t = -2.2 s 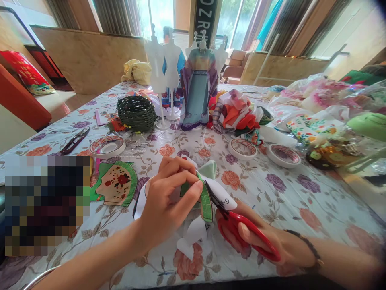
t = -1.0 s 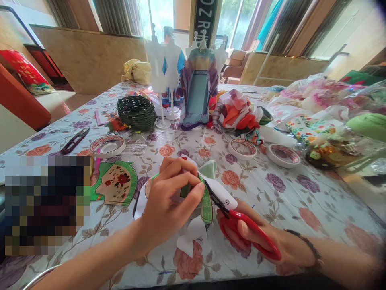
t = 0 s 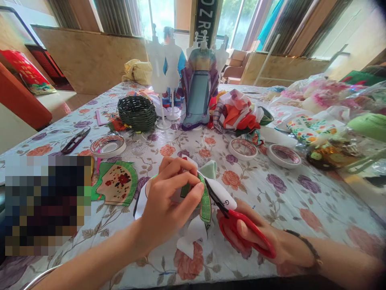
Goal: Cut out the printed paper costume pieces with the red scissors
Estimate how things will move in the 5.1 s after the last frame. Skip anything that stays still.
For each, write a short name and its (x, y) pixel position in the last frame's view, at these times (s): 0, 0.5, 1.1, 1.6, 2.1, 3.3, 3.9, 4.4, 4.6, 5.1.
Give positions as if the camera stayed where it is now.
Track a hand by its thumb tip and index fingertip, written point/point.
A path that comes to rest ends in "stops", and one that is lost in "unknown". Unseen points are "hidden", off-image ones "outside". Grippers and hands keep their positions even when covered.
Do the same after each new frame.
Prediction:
right hand: (234, 222)/(248, 247) (237, 228)/(243, 253) (236, 221)/(244, 249) (239, 222)/(243, 245) (234, 224)/(242, 246) (228, 223)/(236, 237) (230, 225)/(228, 233) (230, 225)/(234, 239) (228, 223)/(235, 238) (227, 225)/(225, 233)

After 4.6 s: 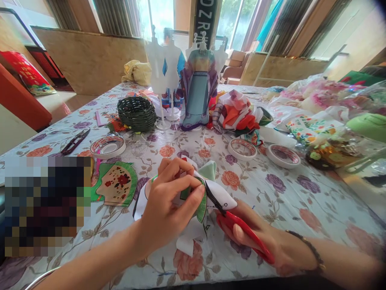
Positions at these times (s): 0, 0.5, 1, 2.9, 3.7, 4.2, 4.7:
right hand: (227, 224)/(235, 238) (227, 225)/(224, 233) (230, 225)/(232, 239) (233, 229)/(229, 238) (234, 233)/(234, 240) (232, 231)/(243, 239) (234, 230)/(240, 240)

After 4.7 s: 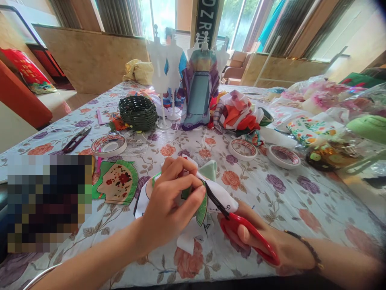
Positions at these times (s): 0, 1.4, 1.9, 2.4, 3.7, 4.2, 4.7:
red-handled scissors: (234, 222) (241, 203) (239, 198) (239, 226) (239, 216) stops
green printed paper costume piece with white margin: (202, 205) (199, 182) (200, 179) hidden (196, 197) (194, 196) (196, 198)
left hand: (197, 183)/(201, 199) (190, 182)/(189, 182) (186, 167)/(188, 170) unknown
right hand: (235, 228)/(240, 238) (249, 179)/(242, 224) (246, 171)/(245, 215) (248, 193)/(250, 261) (248, 188)/(253, 247) (247, 190)/(253, 247) (249, 191)/(256, 246)

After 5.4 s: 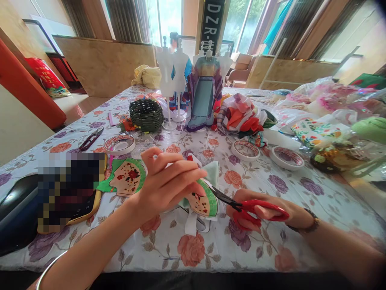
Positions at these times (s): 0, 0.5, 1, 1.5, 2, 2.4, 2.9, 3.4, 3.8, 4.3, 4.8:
red-handled scissors: (246, 209) (245, 199) (243, 202) (245, 210) (244, 209) (242, 210) (241, 209) (240, 211) (240, 214) (239, 216) (239, 218)
left hand: (205, 184)/(203, 176) (199, 173)/(201, 174) (200, 175)/(200, 183) (203, 180)/(204, 185) (204, 180)/(206, 186) (206, 182)/(206, 185) (206, 185)/(207, 185) (213, 192)/(204, 190) (213, 191)/(203, 189) (209, 193)/(200, 189) (213, 195)/(201, 190)
right hand: (256, 207)/(263, 229) (249, 200)/(257, 216) (246, 208)/(244, 221) (249, 214)/(251, 224) (251, 213)/(257, 225) (246, 214)/(258, 227) (244, 210)/(257, 229) (246, 216)/(253, 227) (244, 219)/(252, 229) (247, 226)/(247, 231) (248, 227)/(251, 234)

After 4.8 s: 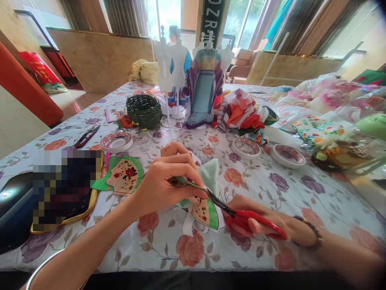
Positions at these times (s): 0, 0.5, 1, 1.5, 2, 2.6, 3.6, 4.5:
green printed paper costume piece with white margin: (200, 204) (200, 205) (201, 206) (200, 206) (201, 207) (204, 211) stops
left hand: (212, 195)/(201, 189) (213, 194)/(201, 190) (216, 197)/(202, 191) (216, 198)/(204, 192) (214, 201)/(204, 196) (216, 205)/(211, 200) (217, 204)/(206, 199) (217, 205)/(205, 201)
right hand: (249, 229)/(251, 234) (250, 227)/(256, 237) (242, 223)/(256, 239) (255, 228)/(255, 239) (242, 231)/(249, 235) (243, 228)/(250, 239) (248, 231)/(254, 236) (246, 233)/(248, 237)

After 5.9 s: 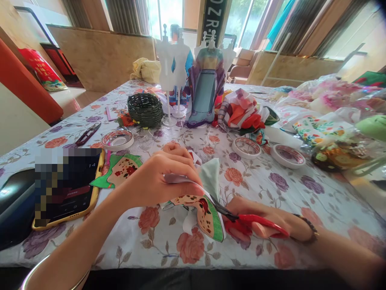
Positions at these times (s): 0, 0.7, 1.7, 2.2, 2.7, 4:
green printed paper costume piece with white margin: (202, 208) (204, 208) (206, 212) (206, 213) stops
left hand: (206, 192)/(201, 194) (208, 192)/(207, 196) (209, 204)/(209, 200) (211, 205)/(207, 204) (211, 207)/(208, 205) (212, 207)/(207, 207)
right hand: (250, 227)/(246, 236) (249, 227)/(251, 239) (246, 224)/(254, 236) (249, 236)/(245, 233) (242, 231)/(246, 234) (246, 230)/(250, 232)

